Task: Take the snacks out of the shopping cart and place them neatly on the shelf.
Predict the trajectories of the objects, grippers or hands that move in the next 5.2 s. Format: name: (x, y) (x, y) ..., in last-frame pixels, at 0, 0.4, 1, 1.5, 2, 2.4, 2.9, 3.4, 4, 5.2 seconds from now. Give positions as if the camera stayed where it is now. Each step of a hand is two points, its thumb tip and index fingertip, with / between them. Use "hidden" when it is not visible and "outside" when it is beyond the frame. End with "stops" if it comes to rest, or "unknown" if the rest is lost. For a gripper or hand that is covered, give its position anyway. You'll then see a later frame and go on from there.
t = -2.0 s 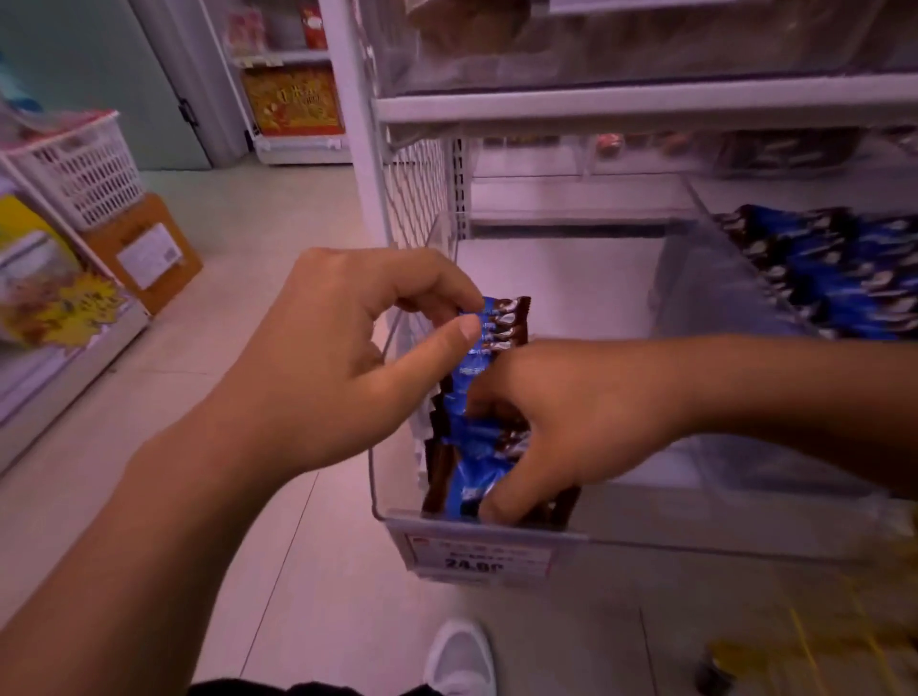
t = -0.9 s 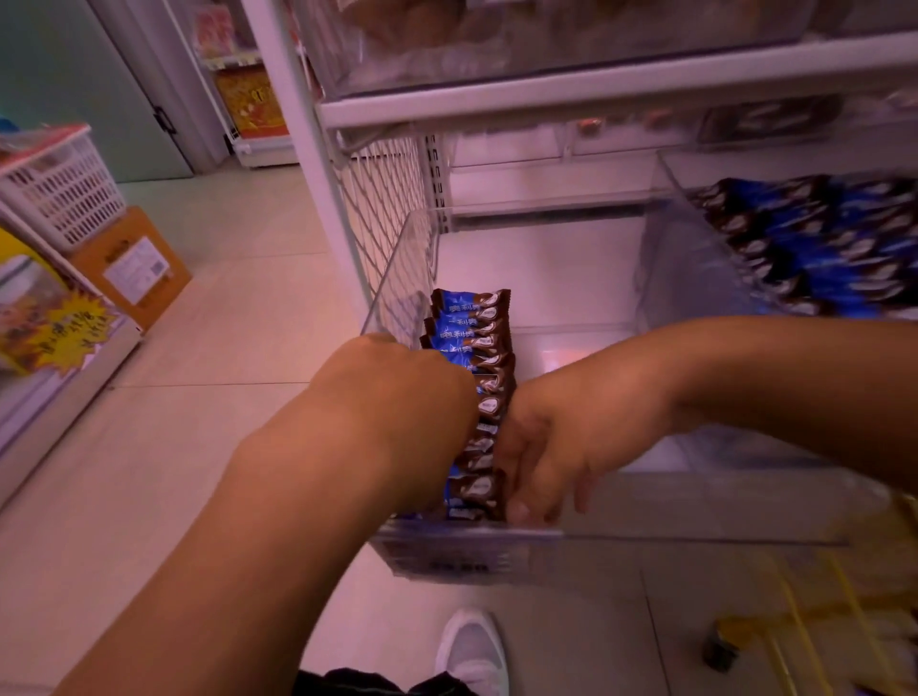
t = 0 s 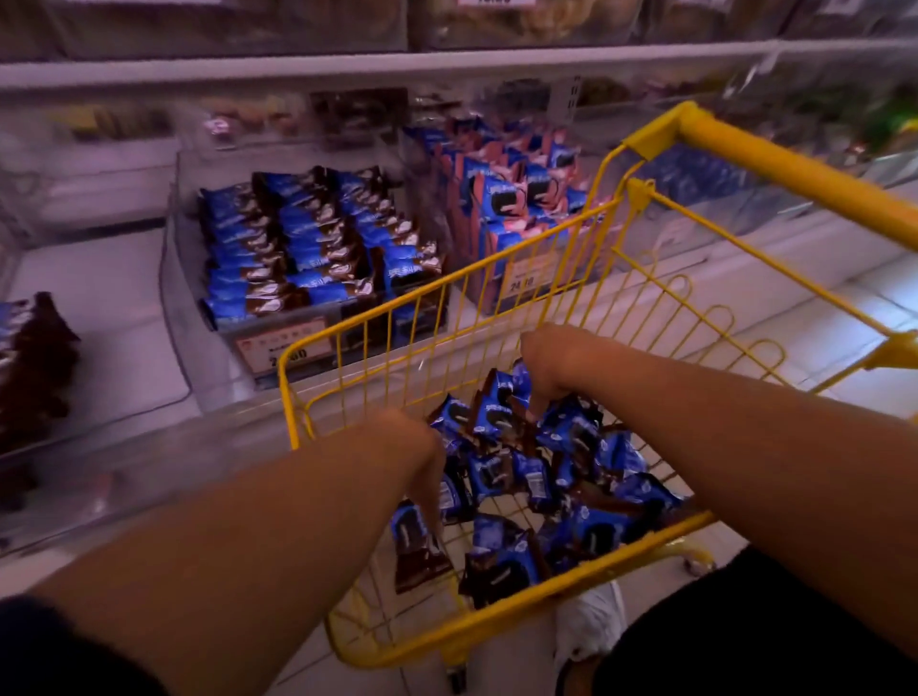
bunch of blue and brown Oreo packets: (509, 395) (510, 393) (508, 434) (499, 335) (364, 341) (349, 310) (334, 310) (297, 308) (268, 287) (90, 310)
left hand: (445, 527)/(420, 461) (414, 532)/(423, 464) (431, 548)/(432, 503) (385, 375)/(385, 361) (330, 307)/(399, 330) (341, 328)/(316, 268) (297, 320)/(294, 283) (275, 276)/(320, 270) (299, 335)/(249, 262) (31, 375)/outside
right hand: (524, 420)/(534, 355) (535, 434)/(522, 357) (517, 452)/(522, 422) (518, 354)/(498, 333) (365, 358)/(354, 327) (399, 227)/(407, 287) (363, 330)/(359, 288) (345, 322)/(332, 265) (317, 312)/(353, 267) (82, 339)/(102, 295)

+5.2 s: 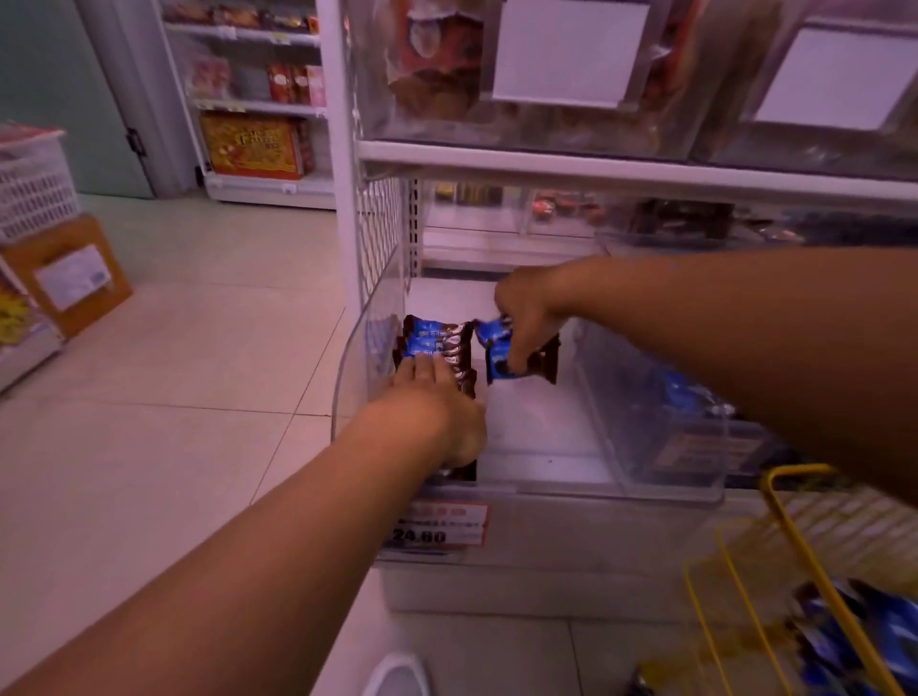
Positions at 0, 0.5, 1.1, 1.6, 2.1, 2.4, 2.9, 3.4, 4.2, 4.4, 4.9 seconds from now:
bunch of blue and brown Oreo packets: (516, 352) (496, 362) stops
left hand: (477, 396)/(439, 348) (439, 428)/(445, 393) (735, 367)/(671, 396) outside/(875, 624) outside/(849, 630) outside/(861, 644) outside outside outside outside outside
right hand: (508, 376)/(519, 340) (503, 380)/(508, 332) (880, 400)/outside outside outside outside outside outside outside outside outside

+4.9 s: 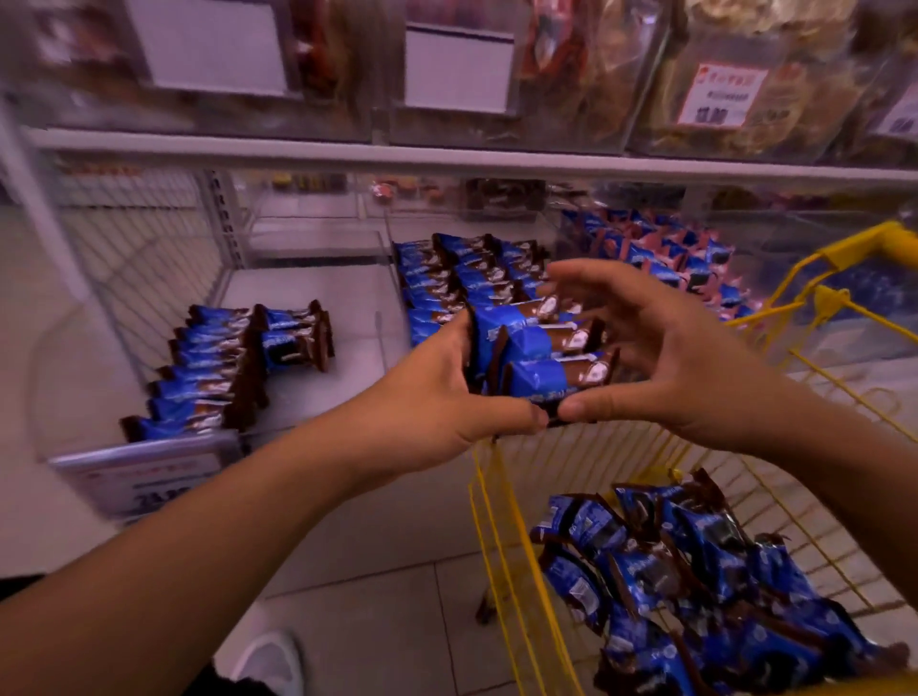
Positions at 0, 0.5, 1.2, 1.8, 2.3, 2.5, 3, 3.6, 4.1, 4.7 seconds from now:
bunch of blue and brown Oreo packets: (534, 356) (292, 300) (289, 367) stops
bunch of blue and brown Oreo packets: hidden hidden hidden hidden (629, 555) (612, 548) (612, 445) (647, 429) (620, 414) (596, 366)
left hand: (541, 424)/(529, 320) (281, 319)/(270, 280) (228, 397)/(238, 386) (564, 418)/(537, 410) (592, 562)/(582, 514) (574, 564)/(566, 527) (584, 417)/(590, 456) (635, 377)/(651, 413) (634, 421)/(596, 368) (593, 360)/(569, 302)
right hand: (571, 422)/(545, 281) (290, 336)/(297, 290) (283, 390)/(276, 328) (636, 489)/(639, 464) (655, 596)/(630, 548) (646, 594)/(625, 549) (656, 473)/(649, 480) (678, 422)/(654, 429) (644, 433)/(621, 429) (688, 351)/(660, 340)

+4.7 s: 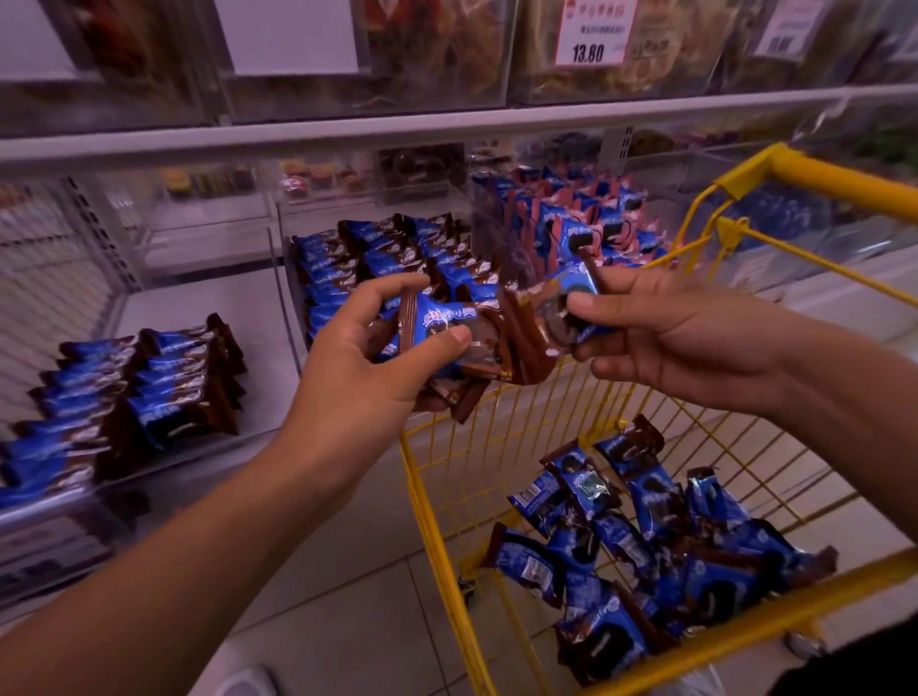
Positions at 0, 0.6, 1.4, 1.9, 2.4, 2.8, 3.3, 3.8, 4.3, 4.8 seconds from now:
bunch of blue and brown Oreo packets: (480, 337) (484, 340) (300, 288) (50, 342) (160, 434) (180, 434) (172, 443) stops
bunch of blue and brown Oreo packets: hidden hidden hidden hidden hidden hidden hidden hidden (602, 510) (616, 475)
left hand: (469, 332)/(443, 272) (482, 361)/(444, 291) (296, 300)/(302, 243) (36, 306)/(95, 289) (135, 376)/(138, 352) (166, 435)/(132, 377) (153, 429)/(161, 396) (602, 519)/(572, 469) (530, 594)/(512, 536) (570, 514)/(541, 517)
right hand: (574, 305)/(547, 298) (566, 374)/(545, 296) (328, 308)/(310, 250) (35, 377)/(71, 333) (160, 468)/(165, 415) (198, 467)/(163, 362) (191, 437)/(150, 342) (677, 563)/(600, 486) (650, 561)/(570, 488) (628, 498)/(613, 465)

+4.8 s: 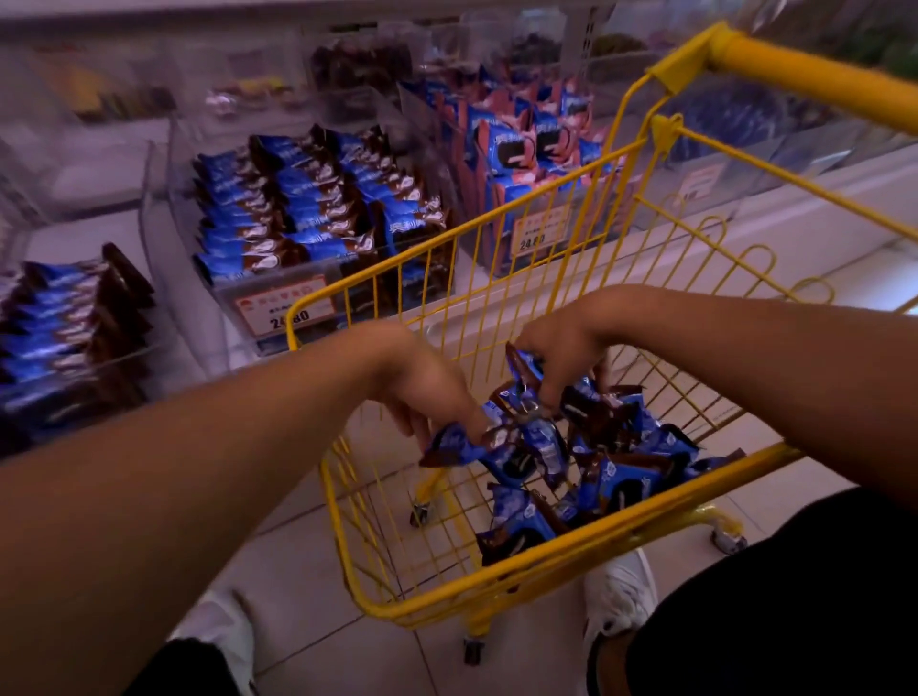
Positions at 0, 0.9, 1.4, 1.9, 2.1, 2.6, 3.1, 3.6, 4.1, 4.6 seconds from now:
bunch of blue and brown Oreo packets: (538, 395) (434, 253) (438, 266) (368, 240) (385, 259) (397, 281) (331, 295) outside (75, 363) (79, 390)
left hand: (487, 433)/(464, 438) (350, 225)/(430, 293) (405, 295)/(426, 283) (356, 239)/(349, 206) (336, 239)/(376, 237) (342, 239)/(388, 261) (260, 236)/(321, 235) outside outside/(18, 312) outside
right hand: (548, 415)/(537, 386) (438, 219)/(436, 152) (413, 241)/(427, 224) (374, 257)/(385, 276) (374, 266)/(433, 288) (429, 307)/(424, 245) (333, 334)/(295, 172) outside outside (21, 376)/(7, 303)

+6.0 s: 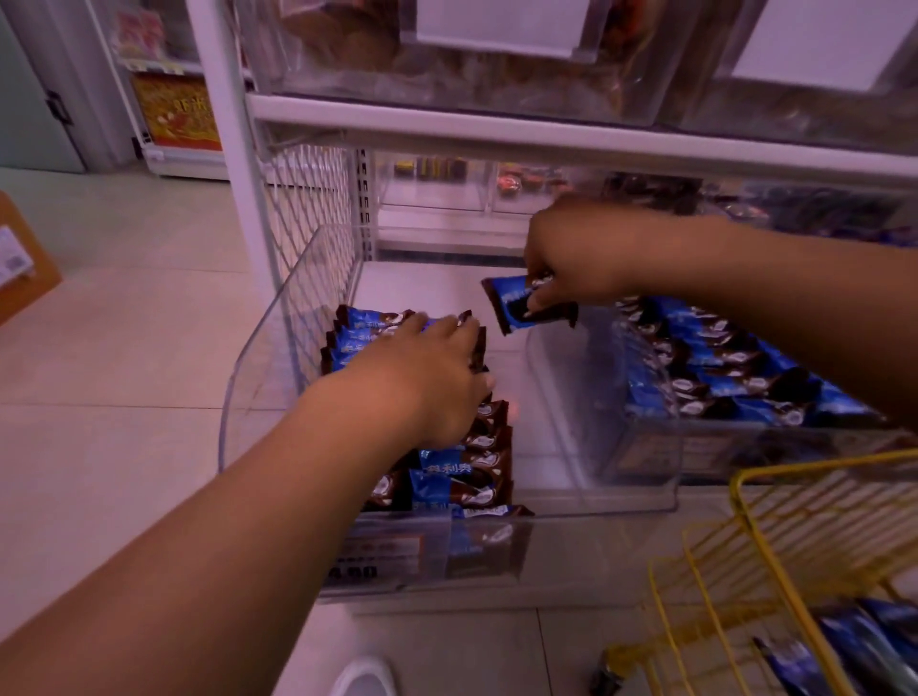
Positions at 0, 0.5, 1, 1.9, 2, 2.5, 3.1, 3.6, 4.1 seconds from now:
blue and brown Oreo packet: (528, 301) (499, 332) hidden hidden hidden (562, 352) stops
blue and brown Oreo packet: hidden hidden hidden (805, 685) (813, 682) (840, 585) outside (902, 488) (914, 490)
left hand: (490, 376)/(476, 316) (436, 437)/(472, 401) (649, 345)/(600, 356) outside/(792, 647) outside/(800, 636) (859, 603)/(834, 553) outside outside/(871, 410) outside/(910, 450)
right hand: (525, 305)/(552, 278) (510, 333)/(497, 302) (827, 388)/(793, 371) outside/(849, 650) outside/(855, 664) outside/(853, 674) outside outside outside

